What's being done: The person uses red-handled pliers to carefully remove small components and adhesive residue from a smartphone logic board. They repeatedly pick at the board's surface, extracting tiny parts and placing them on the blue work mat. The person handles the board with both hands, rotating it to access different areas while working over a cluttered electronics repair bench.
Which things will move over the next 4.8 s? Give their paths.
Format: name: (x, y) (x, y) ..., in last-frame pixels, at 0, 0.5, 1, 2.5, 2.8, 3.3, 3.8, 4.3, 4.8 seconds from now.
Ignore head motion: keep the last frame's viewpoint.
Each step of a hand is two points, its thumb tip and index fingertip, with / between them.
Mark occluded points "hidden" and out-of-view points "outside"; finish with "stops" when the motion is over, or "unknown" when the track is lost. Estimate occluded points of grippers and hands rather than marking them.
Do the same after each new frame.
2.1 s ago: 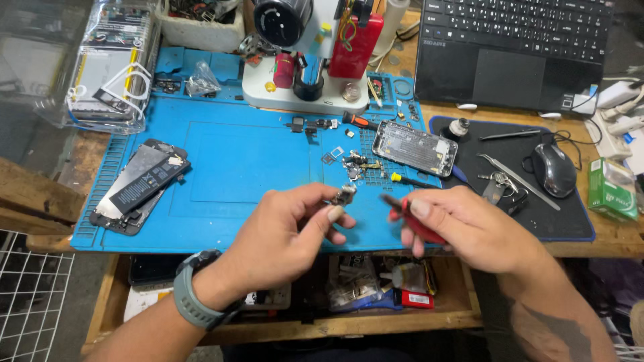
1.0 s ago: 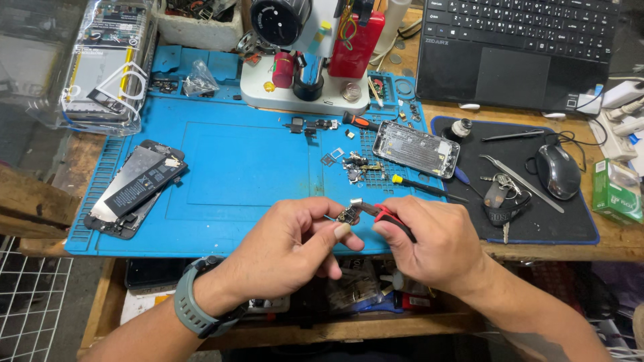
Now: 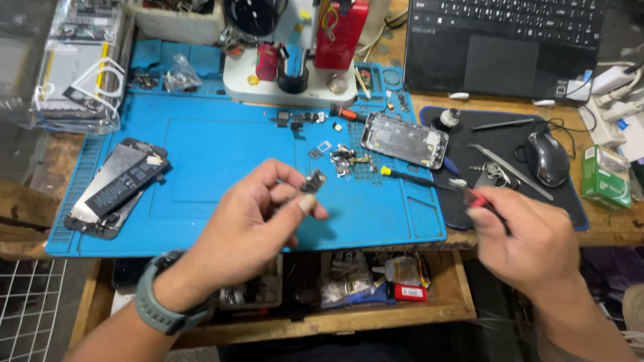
smartphone logic board: (311, 184) (298, 183) (305, 193) (277, 159) (291, 172) (294, 181) stops
red-handled pliers: (480, 202) (503, 265) (550, 302) (428, 283) (411, 307) (361, 199) (351, 200) stops
small silver metal shield piece: (458, 183) (468, 251) hidden hidden hidden hidden hidden hidden hidden
left hand: (307, 200)/(306, 191) (298, 186)/(293, 169) (308, 190)/(294, 177) (267, 153)/(270, 142) (288, 174)/(284, 138) (289, 175)/(293, 157) (301, 184)/(289, 150) (302, 186)/(294, 154) (301, 185)/(302, 170)
right hand: (466, 206)/(475, 194) (501, 277)/(498, 257) (552, 306)/(543, 279) (440, 293)/(426, 271) (406, 313)/(405, 292) (350, 209)/(355, 162) (342, 211)/(340, 175) stops

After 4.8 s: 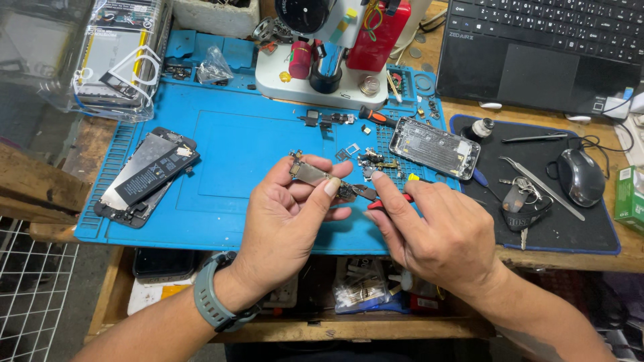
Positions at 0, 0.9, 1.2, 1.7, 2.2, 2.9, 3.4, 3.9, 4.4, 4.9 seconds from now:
smartphone logic board: (320, 179) (316, 176) (319, 176) (325, 183) (329, 189) (333, 190) (323, 186) (313, 178) (319, 181) (312, 180)
red-handled pliers: (384, 200) (406, 200) (436, 205) (400, 236) (396, 235) (395, 228) (380, 225) (397, 230) (389, 221) (380, 212)
left hand: (331, 184)/(332, 168) (323, 175)/(324, 159) (322, 176)/(324, 162) (329, 179)/(332, 161) (335, 191)/(339, 162) (340, 192)/(344, 177) (327, 184)/(329, 171) (316, 177)/(321, 168) (321, 182)/(325, 171) (317, 177)/(314, 168)
right hand: (370, 213)/(375, 174) (391, 212)/(398, 176) (422, 222)/(414, 200) (393, 240)/(370, 234) (389, 230)/(368, 230) (379, 237)/(379, 251) (371, 234)/(383, 216) (375, 241)/(380, 230) (372, 231)/(383, 251) (363, 219)/(373, 211)

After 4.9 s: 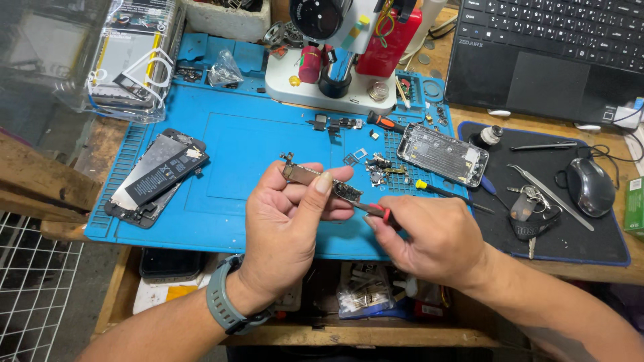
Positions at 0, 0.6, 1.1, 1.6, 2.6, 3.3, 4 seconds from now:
smartphone logic board: (319, 182) (345, 177) (370, 204) (366, 196) (365, 212) (366, 217) (372, 242)
red-handled pliers: (386, 214) (421, 200) (446, 190) (433, 183) (436, 219) (431, 224) (435, 243)
left hand: (324, 179)/(320, 170) (334, 183)/(338, 177) (354, 212)/(357, 237) (353, 214)/(370, 215) (358, 219)/(361, 217) (362, 224)/(362, 219) (362, 231)/(365, 267)
right hand: (369, 222)/(379, 214) (425, 198)/(425, 178) (442, 165)/(445, 151) (434, 161)/(430, 145) (426, 234)/(411, 218) (418, 239)/(426, 231) (425, 222)/(444, 208)

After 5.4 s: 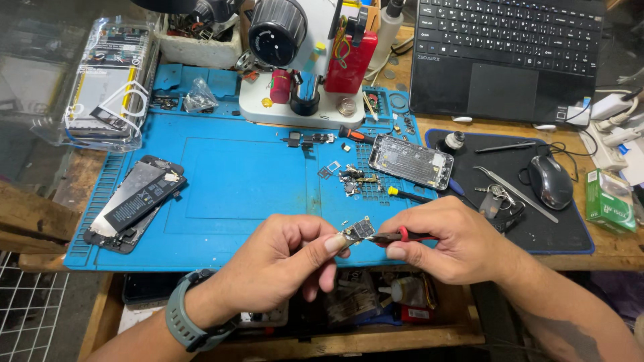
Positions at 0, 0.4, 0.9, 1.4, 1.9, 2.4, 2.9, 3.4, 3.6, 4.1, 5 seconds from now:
smartphone logic board: (345, 237) (342, 233) (333, 220) (329, 220) (333, 225) (332, 209) (337, 216) (328, 206) (331, 201) (330, 209) (334, 213)
red-handled pliers: (406, 237) (401, 233) (377, 208) (371, 201) (366, 213) (388, 227) (378, 235) (386, 215) (400, 218) (381, 232) (382, 222)
left hand: (337, 241)/(340, 263) (333, 236)/(340, 260) (321, 217)/(340, 237) (321, 216)/(340, 233) (328, 224)/(345, 235) (334, 227)/(339, 230) (334, 234)/(339, 234) (325, 223)/(330, 228) (323, 220)/(332, 229) (328, 227)/(332, 225) (330, 231)/(334, 229)
right hand: (394, 252)/(385, 241) (384, 245)/(382, 232) (363, 226)/(374, 195) (359, 217)/(364, 190) (374, 209)/(369, 198) (381, 229)/(359, 231) (373, 231)/(358, 246) (399, 219)/(361, 215) (392, 233)/(385, 224) (369, 243)/(354, 240) (368, 234)/(365, 233)

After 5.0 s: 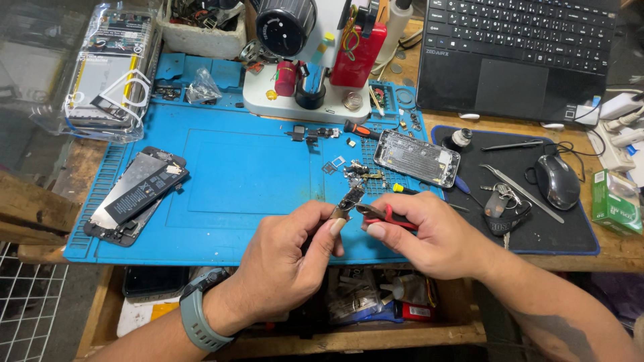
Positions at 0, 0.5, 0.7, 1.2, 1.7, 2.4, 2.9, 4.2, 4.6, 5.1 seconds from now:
smartphone logic board: (342, 209) (329, 212) (330, 212) (326, 196) (327, 192) (327, 190) (324, 191) (323, 195) (325, 198) (323, 201)
red-handled pliers: (389, 219) (375, 198) (378, 198) (381, 211) (373, 211) (371, 209) stops
left hand: (338, 227)/(343, 225) (322, 207)/(339, 224) (323, 210)/(342, 227) (325, 210)/(336, 205) (326, 210)/(336, 206) (328, 209)/(336, 207) (326, 208)/(331, 210) (330, 212)/(322, 164) (332, 214)/(325, 168) (329, 215)/(329, 171)
right hand: (376, 231)/(372, 229) (370, 188)/(368, 162) (374, 176)/(362, 158) (366, 221)/(354, 214) (362, 214)/(357, 225) (362, 207)/(356, 223) stops

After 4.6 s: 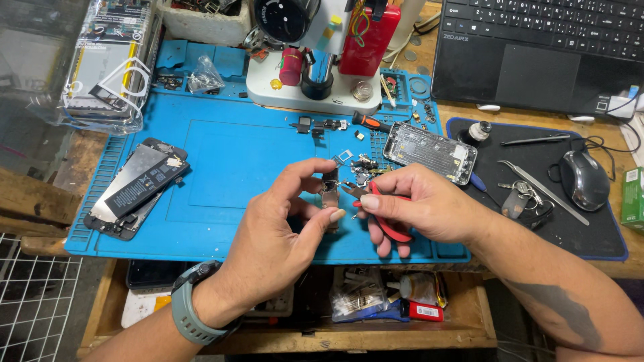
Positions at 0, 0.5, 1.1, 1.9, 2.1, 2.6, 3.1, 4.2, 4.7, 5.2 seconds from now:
smartphone logic board: (330, 197) (328, 201) (328, 204) (331, 205) (332, 207) (336, 208) (333, 206) (338, 229) (339, 230) (340, 239)
red-handled pliers: (377, 206) (376, 206) (375, 210) (375, 209) (376, 211) (375, 216) (381, 216) (375, 226) (370, 227) (368, 239)
left hand: (338, 214)/(332, 165) (335, 215)/(335, 169) (335, 218)/(336, 174) (335, 221)/(339, 176) (335, 221)/(339, 178) (338, 223)/(344, 181) (340, 227)/(337, 171) (334, 209)/(334, 214) (330, 206)/(335, 214) (335, 207)/(339, 220)
right hand: (368, 198)/(366, 221) (369, 203)/(366, 222) (370, 203)/(366, 224) (363, 212)/(368, 232) (364, 223)/(372, 225) (368, 232)/(368, 218) (372, 217)/(363, 235) (362, 248)/(378, 235) (359, 238)/(370, 219) (357, 242)/(373, 223)

